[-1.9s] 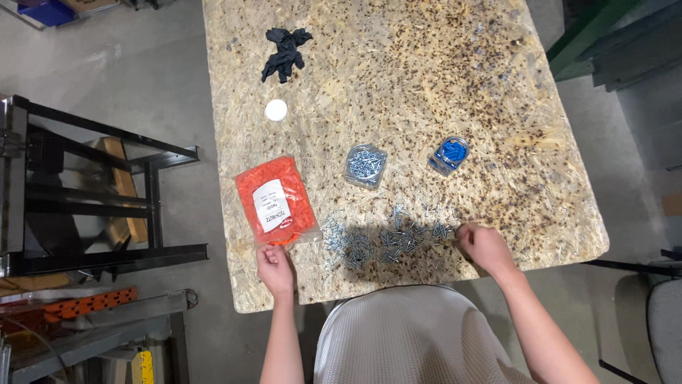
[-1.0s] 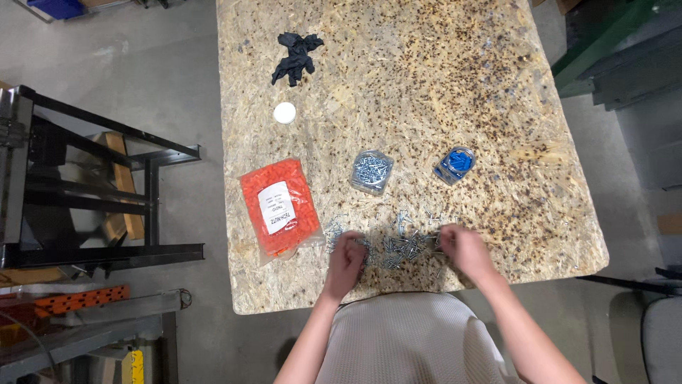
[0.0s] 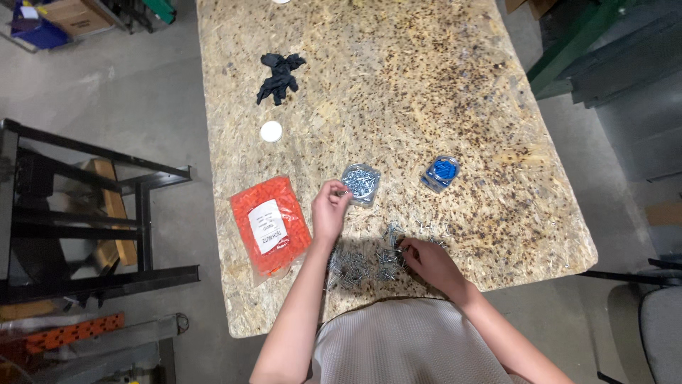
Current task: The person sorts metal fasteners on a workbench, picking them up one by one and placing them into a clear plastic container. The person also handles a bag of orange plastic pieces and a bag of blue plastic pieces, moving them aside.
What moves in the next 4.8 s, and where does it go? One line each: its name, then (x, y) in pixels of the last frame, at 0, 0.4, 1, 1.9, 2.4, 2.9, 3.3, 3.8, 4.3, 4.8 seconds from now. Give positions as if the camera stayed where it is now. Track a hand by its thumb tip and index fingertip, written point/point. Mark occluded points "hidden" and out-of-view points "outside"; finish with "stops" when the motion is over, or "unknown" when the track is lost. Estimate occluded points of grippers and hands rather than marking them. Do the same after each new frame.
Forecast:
small silver screw: hidden hidden (392, 220) (378, 199) (361, 184) hidden hidden hidden hidden hidden
left hand: (354, 199)/(347, 191) (345, 201)/(341, 196) (305, 310)/(306, 303) (298, 311)/(292, 303) (306, 309)/(299, 302) (322, 300)/(322, 298) (317, 295)/(317, 296) (335, 216)/(332, 216) (343, 190)/(341, 185) (303, 315)/(305, 308)
right hand: (403, 258)/(401, 249) (418, 246)/(414, 241) (400, 226)/(395, 226) (388, 206)/(386, 212) (362, 184)/(357, 183) (354, 276)/(347, 271) (357, 278)/(351, 276) (353, 282)/(352, 280) (394, 229)/(394, 223) (385, 209)/(373, 207)

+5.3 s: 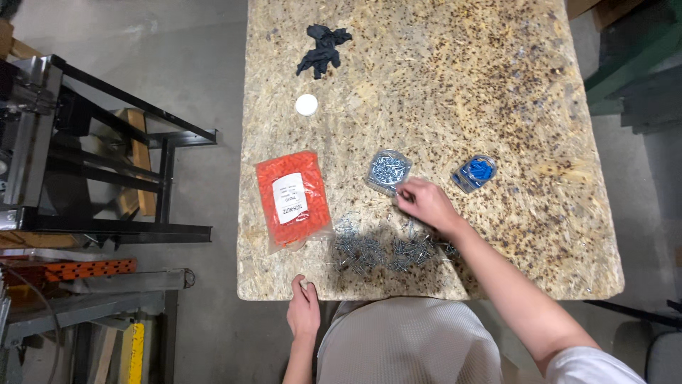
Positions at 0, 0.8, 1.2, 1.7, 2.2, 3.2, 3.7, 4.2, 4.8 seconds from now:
small silver screw: (396, 191) (390, 167) hidden hidden hidden hidden hidden hidden hidden
small silver screw: hidden hidden hidden (387, 217) (388, 171) hidden hidden hidden hidden
small silver screw: hidden hidden hidden hidden hidden hidden (385, 225) (419, 189) (392, 168)
right hand: (398, 196)/(397, 196) (390, 171)/(390, 168) (400, 217)/(387, 212) (391, 218)/(387, 216) (389, 172)/(390, 172) (386, 226)/(386, 225) (388, 227)/(389, 230) (420, 187)/(418, 190) (402, 167)/(399, 181)

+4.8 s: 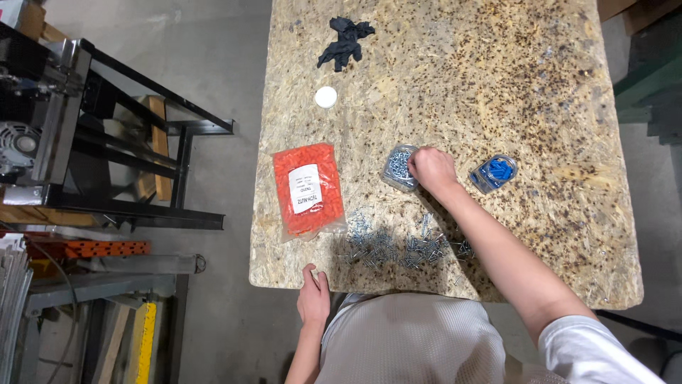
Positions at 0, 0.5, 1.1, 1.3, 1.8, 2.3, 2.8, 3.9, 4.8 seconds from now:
small silver screw: hidden hidden (374, 211) (404, 217) (429, 167) (406, 165) hidden hidden hidden
small silver screw: hidden hidden hidden hidden hidden hidden hidden (425, 219) (406, 165)
right hand: (420, 163)/(416, 177) (373, 205)/(369, 201) (375, 212)/(376, 214) (407, 220)/(402, 226) (433, 170)/(429, 174) (407, 167)/(406, 166) (441, 212)/(434, 207) (426, 225)/(427, 224) (409, 166)/(408, 174)

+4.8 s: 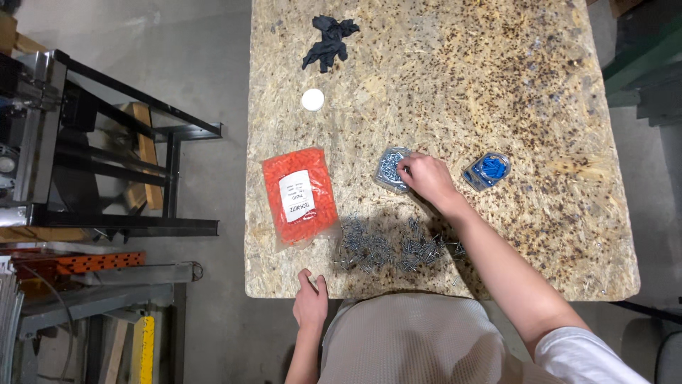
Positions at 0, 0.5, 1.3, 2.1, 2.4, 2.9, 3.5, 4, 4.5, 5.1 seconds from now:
small silver screw: hidden hidden (397, 205) (394, 161) hidden hidden hidden hidden hidden hidden
small silver screw: hidden hidden hidden hidden hidden (417, 220) (416, 186) (398, 167) hidden hidden
right hand: (403, 169)/(401, 177) (409, 212)/(406, 214) (404, 217)/(405, 212) (401, 164)/(400, 168) (411, 164)/(407, 160) (422, 225)/(417, 221) (417, 188)/(414, 185) (397, 169)/(400, 168) (419, 206)/(420, 204) (416, 207)/(416, 207)

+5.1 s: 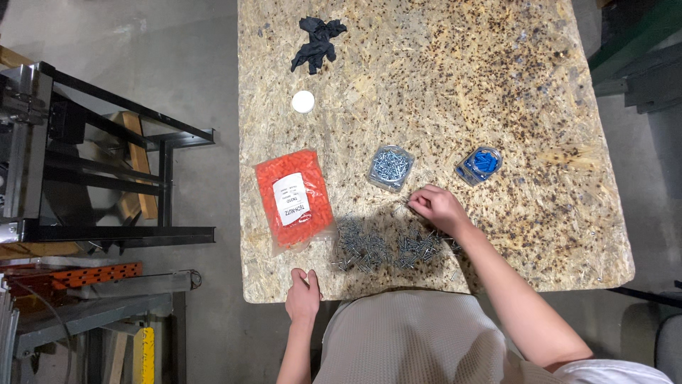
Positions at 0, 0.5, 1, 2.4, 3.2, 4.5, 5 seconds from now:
small silver screw: (407, 203) (391, 162) hidden hidden hidden hidden hidden
right hand: (410, 204)/(410, 203) (388, 164)/(392, 162) (425, 175)/(424, 178) (417, 161)/(414, 158) (453, 224)/(449, 231) (447, 210)/(445, 215) (451, 222)/(443, 220)

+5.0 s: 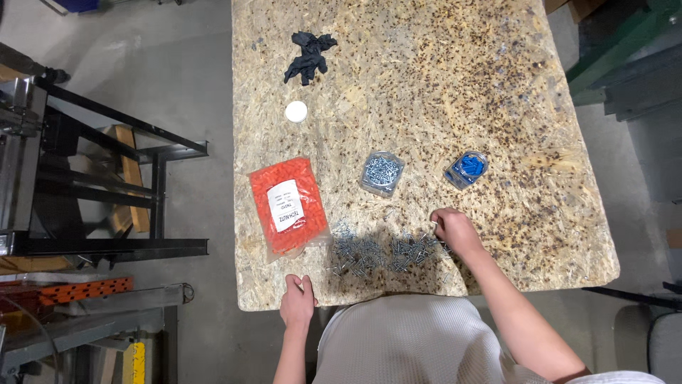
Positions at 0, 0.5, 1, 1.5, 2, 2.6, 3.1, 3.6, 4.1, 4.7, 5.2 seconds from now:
small silver screw: (434, 223) (396, 160) hidden hidden hidden hidden hidden hidden hidden hidden hidden
small silver screw: hidden hidden hidden (438, 224) (419, 193) (384, 172) hidden hidden hidden hidden hidden
small silver screw: hidden hidden hidden hidden hidden hidden hidden hidden (354, 236) (377, 177) hidden
left hand: (304, 278)/(300, 287) (304, 278)/(301, 288) (304, 279)/(300, 288) (305, 278)/(300, 288) (305, 278)/(301, 287) (304, 279)/(301, 287) (339, 263)/(336, 262) (332, 273)/(332, 271) (340, 269)/(339, 267) (348, 258)/(348, 254) (348, 237)/(351, 231)
right hand: (439, 225)/(432, 223) (403, 166)/(396, 164) (409, 184)/(406, 181) (451, 233)/(438, 235) (426, 203)/(421, 207) (389, 172)/(383, 178) (362, 227)/(358, 226) (349, 235)/(359, 246) (368, 236)/(363, 246) (386, 183)/(378, 182) (414, 245)/(406, 241)

